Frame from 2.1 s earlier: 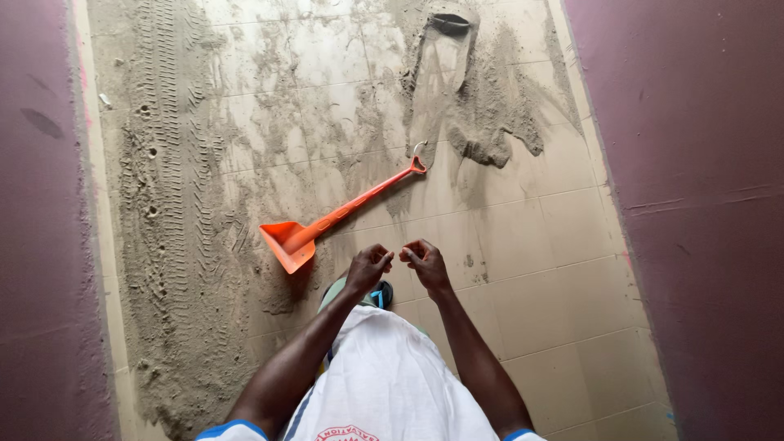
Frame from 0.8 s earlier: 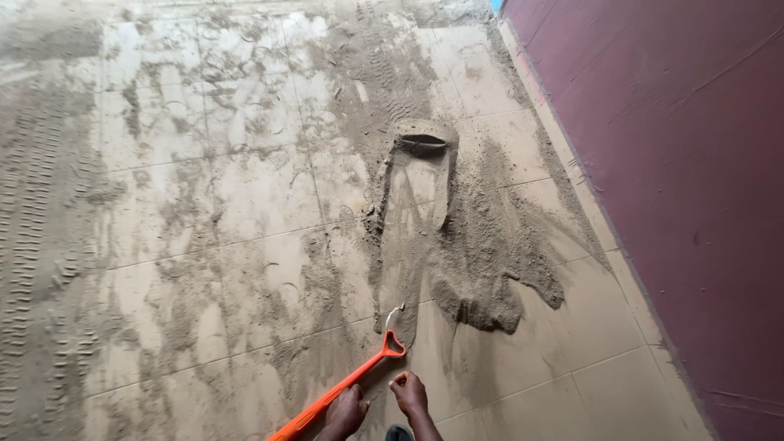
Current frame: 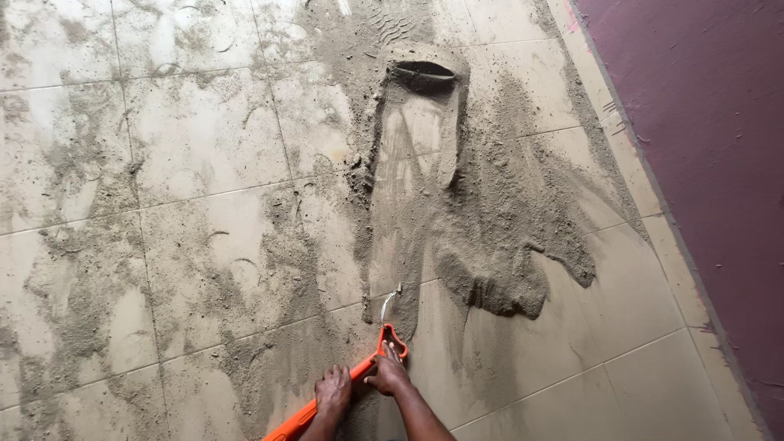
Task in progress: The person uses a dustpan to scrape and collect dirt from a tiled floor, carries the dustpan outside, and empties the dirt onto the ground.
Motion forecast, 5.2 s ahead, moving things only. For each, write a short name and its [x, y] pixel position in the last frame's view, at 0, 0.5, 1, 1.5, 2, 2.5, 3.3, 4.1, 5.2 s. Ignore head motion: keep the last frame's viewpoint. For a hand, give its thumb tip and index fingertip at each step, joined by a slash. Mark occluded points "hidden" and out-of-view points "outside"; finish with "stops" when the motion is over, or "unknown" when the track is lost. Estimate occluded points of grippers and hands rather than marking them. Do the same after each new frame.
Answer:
orange long-handled dustpan: [306, 413] outside outside hidden hidden hidden hidden hidden hidden
left hand: [344, 380]/[343, 370] [317, 433]/[315, 402] outside unknown
right hand: [362, 383]/[372, 356] [371, 378]/[391, 348] outside unknown

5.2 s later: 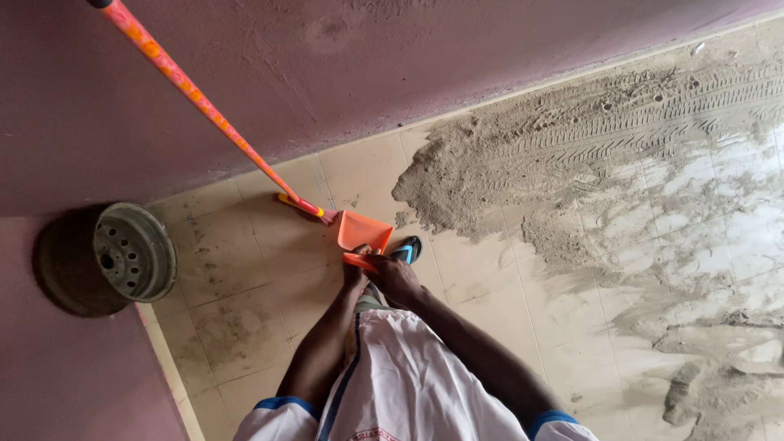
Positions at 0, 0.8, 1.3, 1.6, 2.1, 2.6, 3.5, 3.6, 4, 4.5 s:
orange long-handled dustpan: [363, 238] [368, 214] [370, 227] [371, 236] [414, 223] [395, 212] [439, 186] [429, 182] [407, 174] [431, 165]
left hand: [382, 248]/[370, 258] [376, 232]/[368, 234] [383, 258]/[372, 260] [384, 279]/[379, 277] [412, 264]/[406, 258] [404, 240]/[398, 236] [441, 217]/[439, 210] [427, 217]/[424, 209] [398, 203]/[394, 196] [430, 200]/[425, 196]
right hand: [366, 274]/[364, 260] [361, 246]/[363, 233] [361, 267]/[366, 248] [371, 285]/[378, 272] [402, 269]/[409, 259] [398, 247]/[402, 234] [452, 212]/[455, 202] [434, 211]/[438, 199] [392, 193]/[397, 190] [431, 196]/[433, 189]

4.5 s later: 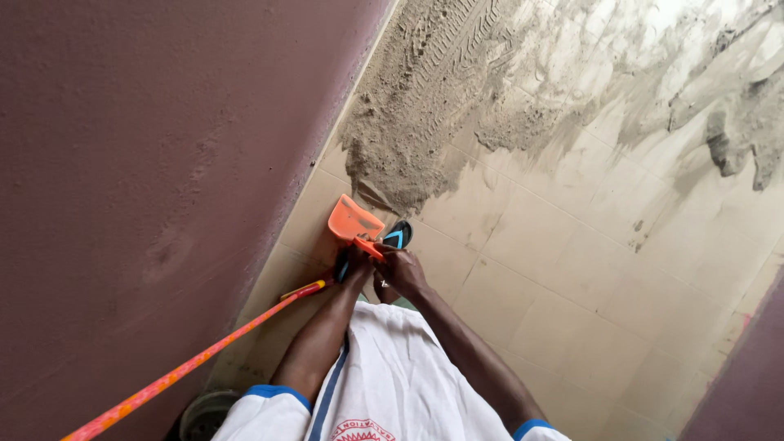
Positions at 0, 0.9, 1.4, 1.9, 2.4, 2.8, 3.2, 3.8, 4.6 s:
orange long-handled dustpan: [356, 227] [403, 147] [398, 130] [409, 127] [441, 84] [426, 91] [412, 92] [416, 88] [465, 109]
left hand: [383, 246]/[377, 245] [419, 164]/[412, 167] [386, 158]/[388, 159] [414, 131]/[416, 137] [424, 113]/[426, 118] [391, 154]/[392, 160] [381, 184]/[382, 188] [396, 150]/[391, 171] [490, 146]/[492, 155]
right hand: [377, 263]/[374, 253] [412, 177]/[413, 170] [399, 168]/[403, 165] [419, 151]/[423, 149] [422, 133]/[423, 126] [383, 192]/[389, 195] [371, 187]/[383, 184] [377, 173]/[389, 177] [472, 163]/[480, 159]

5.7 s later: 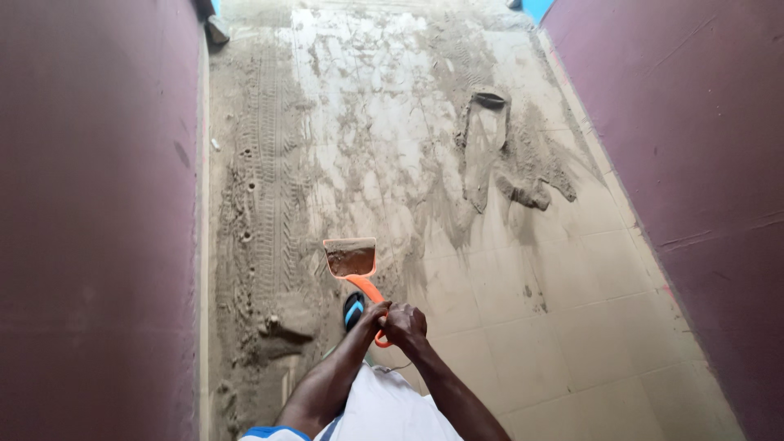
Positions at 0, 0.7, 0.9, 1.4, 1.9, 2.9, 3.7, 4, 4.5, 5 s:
orange long-handled dustpan: [355, 273] [364, 174] [369, 153] [398, 97] [411, 46] outside outside outside outside outside
left hand: [398, 292]/[401, 300] [402, 195]/[405, 202] [407, 173]/[410, 179] [427, 114]/[430, 120] [437, 63]/[439, 68] outside outside outside outside outside
right hand: [380, 322]/[391, 323] [388, 207]/[398, 213] [394, 182]/[403, 188] [421, 117]/[428, 123] [432, 66]/[438, 73] outside outside outside outside outside

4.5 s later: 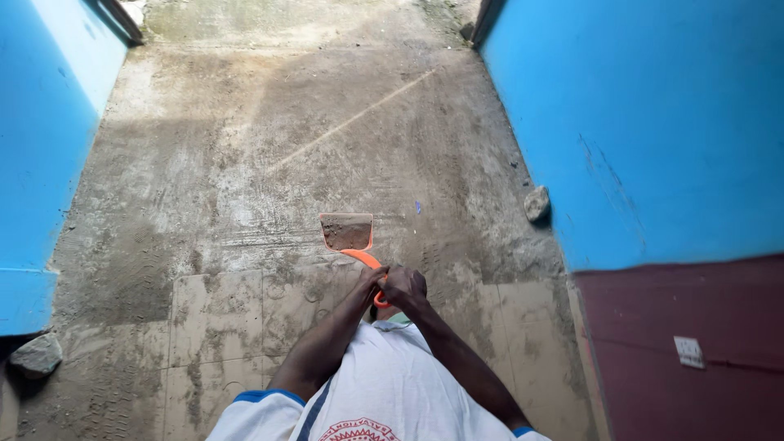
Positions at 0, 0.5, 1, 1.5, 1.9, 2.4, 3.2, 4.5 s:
orange long-handled dustpan: [352, 246] [372, 156] [377, 66] [385, 4] outside outside outside outside
left hand: [394, 260]/[395, 265] [412, 178]/[412, 183] [408, 86]/[408, 91] [414, 27]/[412, 31] outside outside outside outside
right hand: [380, 280]/[390, 279] [403, 187]/[414, 193] [400, 85]/[408, 95] [408, 23]/[416, 32] outside outside outside outside

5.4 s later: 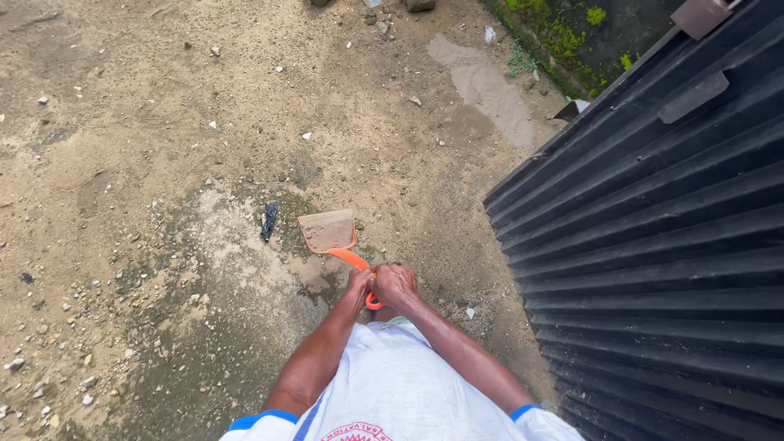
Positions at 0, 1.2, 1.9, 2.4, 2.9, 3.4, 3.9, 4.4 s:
orange long-handled dustpan: [336, 247] [424, 53] outside outside outside outside outside outside
left hand: [381, 261]/[379, 264] [443, 70]/[450, 82] [493, 23]/[491, 25] [517, 6]/[508, 6] outside outside outside outside
right hand: [373, 282]/[376, 277] [440, 63]/[441, 67] [490, 17]/[493, 29] outside outside outside outside outside

